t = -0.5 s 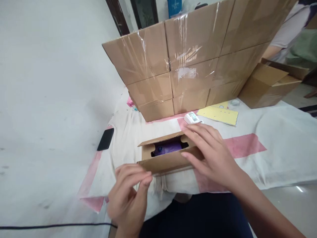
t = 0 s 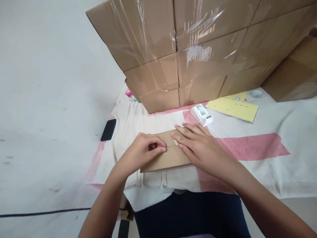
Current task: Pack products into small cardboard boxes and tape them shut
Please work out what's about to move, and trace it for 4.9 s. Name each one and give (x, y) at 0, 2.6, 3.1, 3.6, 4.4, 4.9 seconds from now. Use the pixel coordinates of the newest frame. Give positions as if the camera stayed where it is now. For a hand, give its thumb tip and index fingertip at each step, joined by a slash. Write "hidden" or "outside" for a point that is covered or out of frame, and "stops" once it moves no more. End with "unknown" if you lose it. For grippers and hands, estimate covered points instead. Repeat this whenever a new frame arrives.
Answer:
small cardboard box: (166, 151) (312, 76) stops
small cardboard box: hidden (128, 83) (128, 77) (131, 75) (105, 101) (152, 149)
pink wet wipes pack: (129, 94) (129, 94) (128, 91) (128, 88) (96, 106) (139, 134)
left hand: (166, 148)/(166, 153) (125, 103)/(126, 104) unknown
right hand: (181, 143)/(172, 137) (134, 109)/(131, 99) (126, 89)/(136, 79) (127, 78)/(136, 75) (112, 114)/(114, 101) (153, 187)/(147, 170)

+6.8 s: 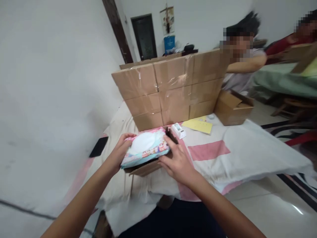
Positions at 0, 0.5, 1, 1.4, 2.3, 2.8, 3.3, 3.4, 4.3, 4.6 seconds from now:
small cardboard box: (151, 162) (147, 155) (151, 151) (151, 151) (155, 150) stops
left hand: (133, 141)/(133, 137) (142, 145)/(143, 140) (126, 155)/(125, 143) (134, 151)/(126, 137) (150, 160)/(151, 145) stops
right hand: (160, 160)/(160, 160) (158, 154)/(156, 152) (170, 148)/(169, 133) (166, 149)/(170, 128) (181, 129)/(182, 132) (180, 129)/(181, 130) (182, 130)/(182, 132) (182, 131)/(182, 133) (181, 135)/(182, 136) (181, 136)/(182, 137)

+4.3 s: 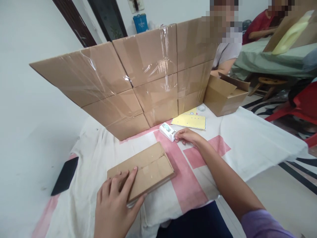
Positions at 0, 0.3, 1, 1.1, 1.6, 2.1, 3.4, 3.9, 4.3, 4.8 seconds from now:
small cardboard box: (143, 172) (143, 172) (132, 200) (132, 200) (136, 183) (137, 174) (240, 173) (250, 118) (232, 105) (222, 101)
left hand: (138, 188)/(135, 168) (139, 188)/(135, 168) outside outside (105, 199)/(107, 206) (125, 173)/(123, 179) unknown
right hand: (174, 138)/(176, 139) (174, 139)/(176, 140) outside outside (145, 164)/(137, 160) (147, 164)/(139, 162) (270, 201)/(275, 192) (255, 122)/(264, 120) (237, 106)/(243, 105) (196, 146)/(197, 135)

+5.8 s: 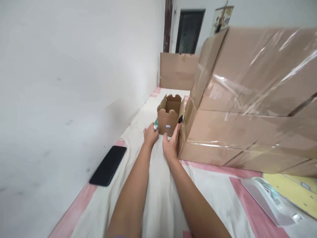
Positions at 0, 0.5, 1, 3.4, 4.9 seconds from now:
small cardboard box: (169, 116) (164, 118) (160, 116) hidden hidden
white-capped tube: (156, 124) (145, 124) (144, 123) hidden hidden
left hand: (158, 126)/(155, 122) (147, 125)/(146, 120) (146, 122)/(145, 122) unknown
right hand: (167, 133)/(179, 123) (163, 132)/(170, 121) (162, 133)/(167, 122) unknown

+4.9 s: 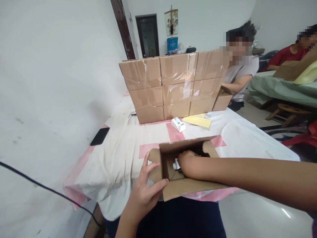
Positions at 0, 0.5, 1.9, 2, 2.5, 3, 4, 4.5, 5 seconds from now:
small cardboard box: (183, 169) (176, 163) (170, 158) (169, 158) (168, 158) (169, 158) (171, 156) (171, 154) (171, 153)
left hand: (157, 181)/(167, 182) (157, 176)/(167, 167) (150, 154)/(149, 148) (150, 154)/(150, 153) (148, 153)/(153, 148) (148, 152)/(153, 148) (149, 154)/(154, 150) stops

